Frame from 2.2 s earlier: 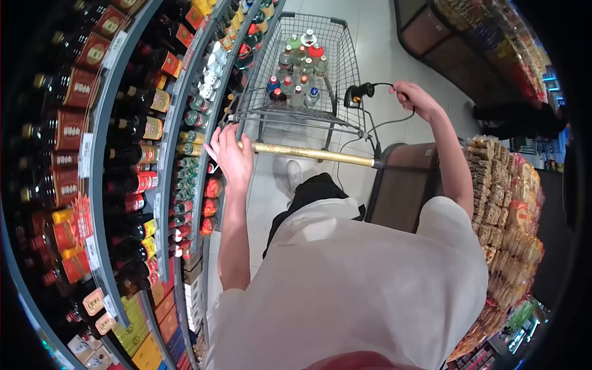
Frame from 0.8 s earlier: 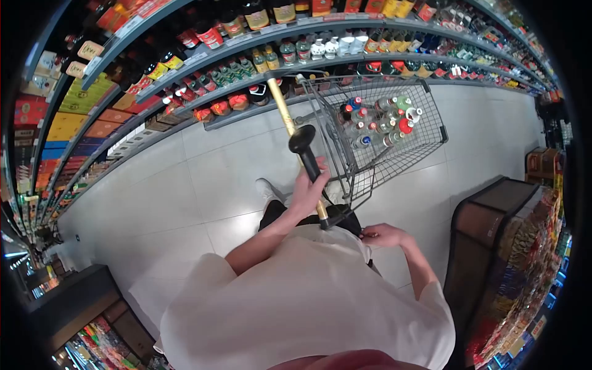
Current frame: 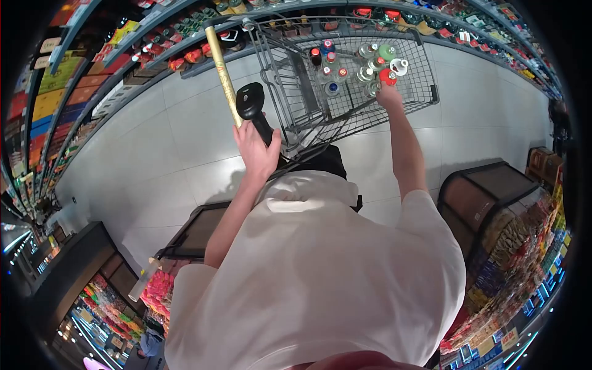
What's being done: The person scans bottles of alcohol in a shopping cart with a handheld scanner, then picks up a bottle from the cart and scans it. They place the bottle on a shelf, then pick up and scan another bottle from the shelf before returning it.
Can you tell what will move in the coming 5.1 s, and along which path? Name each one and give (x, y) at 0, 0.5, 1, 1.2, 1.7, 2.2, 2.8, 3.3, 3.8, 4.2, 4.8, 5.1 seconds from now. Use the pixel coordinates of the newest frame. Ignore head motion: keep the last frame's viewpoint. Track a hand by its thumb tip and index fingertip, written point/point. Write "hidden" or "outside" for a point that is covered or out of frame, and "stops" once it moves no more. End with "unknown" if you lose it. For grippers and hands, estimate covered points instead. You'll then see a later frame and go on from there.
black handheld barcode scanner: (253, 107) (254, 109) (255, 108) (255, 108) (255, 109) (257, 108) (258, 108) (260, 107) (261, 106) stops
wire shopping cart with gold handle: (338, 76) (346, 74) (347, 75) (349, 75) (353, 74) (355, 72) (354, 71) (354, 73) (348, 76) (330, 85) (347, 74) (361, 66)
clear bottle with gold cap: (375, 89) (375, 87) (373, 90) (364, 96) (342, 103) stops
clear bottle with brownish cap: (366, 73) (366, 73) (366, 73) (366, 73) (366, 73) (366, 73) (367, 75) (354, 86) (348, 91) stops
left hand: (279, 132)/(264, 116) (278, 131)/(270, 132) (279, 133)/(268, 121) (279, 132)/(269, 127) (281, 133)/(273, 131) (280, 133)/(272, 129) (281, 131)/(272, 127) (282, 131)/(271, 126) (282, 131)/(272, 124) (285, 135)/(272, 125) stops
right hand: (378, 90)/(383, 83) (374, 88)/(379, 80) (373, 91)/(372, 87) (366, 97)/(365, 93) (346, 107)/(342, 102) (351, 90)/(352, 85) (367, 77)/(367, 72) (357, 88)/(357, 83) (352, 93)/(352, 86) (366, 110)/(373, 104) (384, 82)/(391, 74) (387, 81)/(389, 74)

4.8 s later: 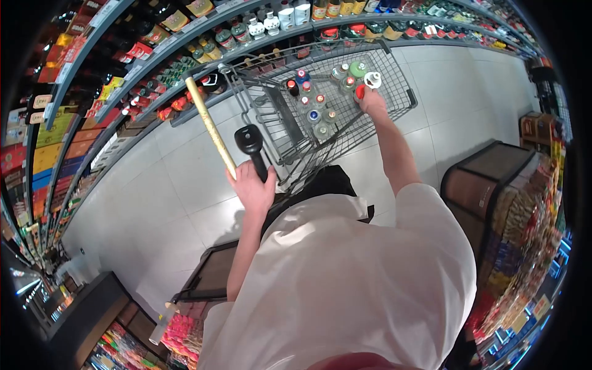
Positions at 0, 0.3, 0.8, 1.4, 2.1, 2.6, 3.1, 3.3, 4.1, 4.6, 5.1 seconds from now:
round red liquor bottle: (363, 92) (362, 94) (357, 101) (343, 127) (330, 130) stops
clear bottle with orange-red cap: (348, 84) (348, 84) (348, 84) (348, 84) (348, 84) (348, 84) (348, 82) (345, 83) (337, 93) stops
clear bottle with silver cap: (340, 71) (340, 71) (340, 71) (340, 71) (340, 71) (340, 71) (340, 71) (340, 71) (340, 71) (338, 71) (325, 82)
right hand: (360, 100)/(365, 89) (364, 96)/(365, 89) (361, 102)/(361, 96) (345, 129)/(346, 119) (335, 129)/(329, 126) (335, 129)/(331, 125) (349, 84)/(348, 75) (345, 86)/(343, 80) (336, 94)/(336, 88) (341, 72)/(338, 67) (328, 82)/(324, 80)

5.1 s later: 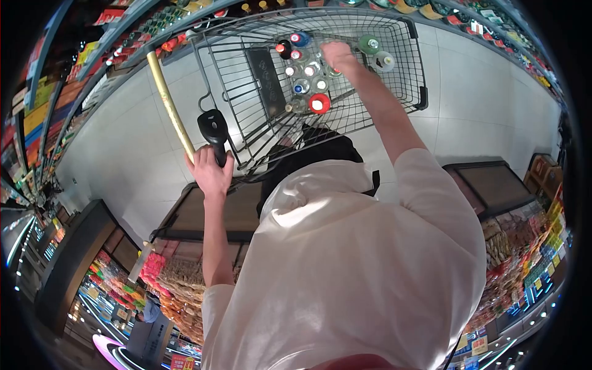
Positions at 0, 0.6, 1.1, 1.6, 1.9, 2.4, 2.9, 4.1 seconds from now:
round green liquor bottle: (369, 44) (366, 42) (351, 37) (320, 34) stops
round white liquor bottle: (384, 62) (384, 62) (384, 62) (384, 62) (384, 62) (384, 68) (351, 89) (338, 92)
right hand: (327, 53)/(324, 48) (352, 38)/(358, 30) (354, 36)/(356, 30) (322, 33)/(322, 27) (323, 39)/(328, 32) (380, 66)/(382, 62) (359, 94)/(361, 88) (330, 98)/(340, 87)

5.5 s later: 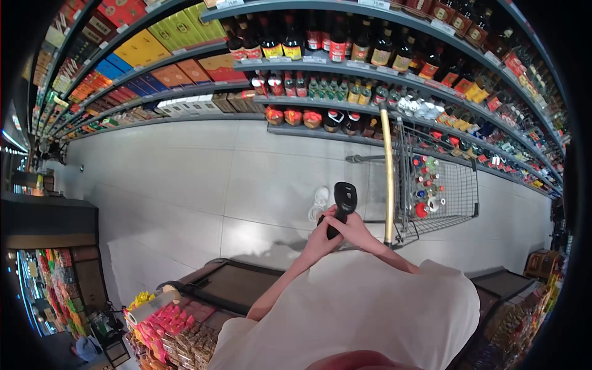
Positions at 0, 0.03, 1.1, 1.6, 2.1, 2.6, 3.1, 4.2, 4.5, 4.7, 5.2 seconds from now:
black handheld barcode scanner: (344, 203) (345, 198) (395, 130) (383, 140) (379, 141) (379, 143) (391, 161) (405, 214) (407, 227) (409, 239) (410, 238)
left hand: (343, 233)/(335, 215) (342, 228)/(334, 208) (299, 159)/(295, 156) (238, 159)/(236, 158) (262, 142)/(262, 141) (246, 163)/(245, 161) (278, 174)/(275, 173) (302, 173)/(300, 174) (337, 172)/(336, 170) (384, 179)/(382, 183) (419, 145)/(425, 143)
right hand: (331, 218)/(330, 213) (330, 212)/(329, 208) (379, 140)/(389, 134) (372, 151)/(388, 143) (370, 152)/(384, 144) (369, 152)/(384, 143) (380, 168)/(395, 156) (393, 218)/(403, 214) (394, 228)/(401, 226) (397, 235)/(401, 236) (401, 233)/(402, 236)

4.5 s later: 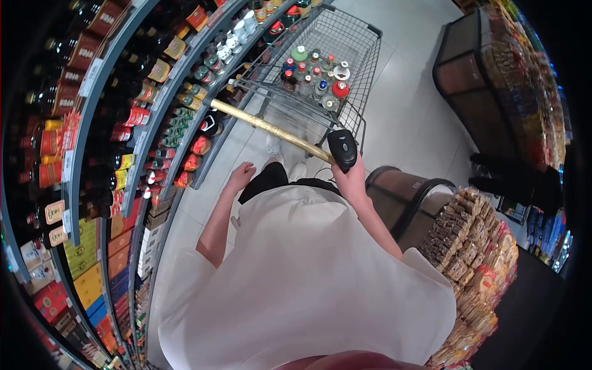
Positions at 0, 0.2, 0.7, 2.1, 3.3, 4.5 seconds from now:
black handheld barcode scanner: (342, 149) (357, 148) (356, 145) (357, 132) (355, 127) (354, 127)
left hand: (256, 170)/(254, 167) (280, 146)/(284, 146) (266, 79)/(267, 70) (283, 75)/(283, 69) (304, 81)/(306, 81) (308, 80)/(309, 78)
right hand: (335, 164)/(337, 154) (344, 161)/(348, 154) (345, 153)/(349, 152) (345, 139)/(348, 140) (343, 132)/(348, 132) (344, 133)/(349, 132)

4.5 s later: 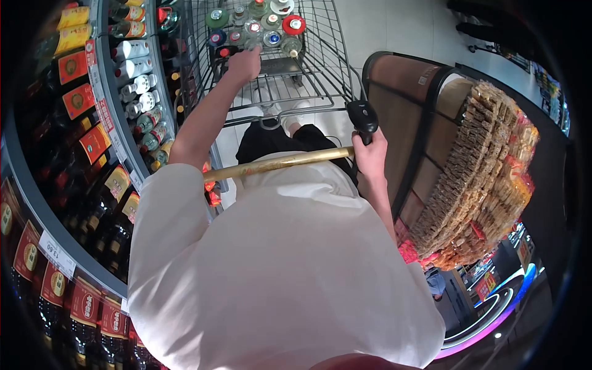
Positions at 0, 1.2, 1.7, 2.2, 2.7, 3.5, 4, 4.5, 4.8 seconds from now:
black handheld barcode scanner: (364, 119) (364, 119) (364, 117) (365, 118) (365, 119) (364, 118) (363, 118) (371, 117) (400, 127)
clear bottle with red cap and red label: (235, 38) hidden hidden hidden hidden hidden (233, 33) (231, 83) (291, 162)
left hand: (258, 59)/(257, 53) (236, 34)/(235, 30) (236, 27)/(232, 21) (235, 26)/(230, 20) (234, 36)/(233, 32) (237, 37)/(233, 33) (231, 38)/(220, 36) (226, 165)/(207, 154) (296, 274)/(285, 264)
right hand: (357, 135)/(360, 127) (358, 134)/(361, 130) (357, 133)/(361, 129) (359, 134)/(360, 125) (358, 134)/(361, 129) (357, 134)/(361, 129) (359, 133)/(361, 126) (362, 132)/(361, 126) (385, 140)/(379, 132)

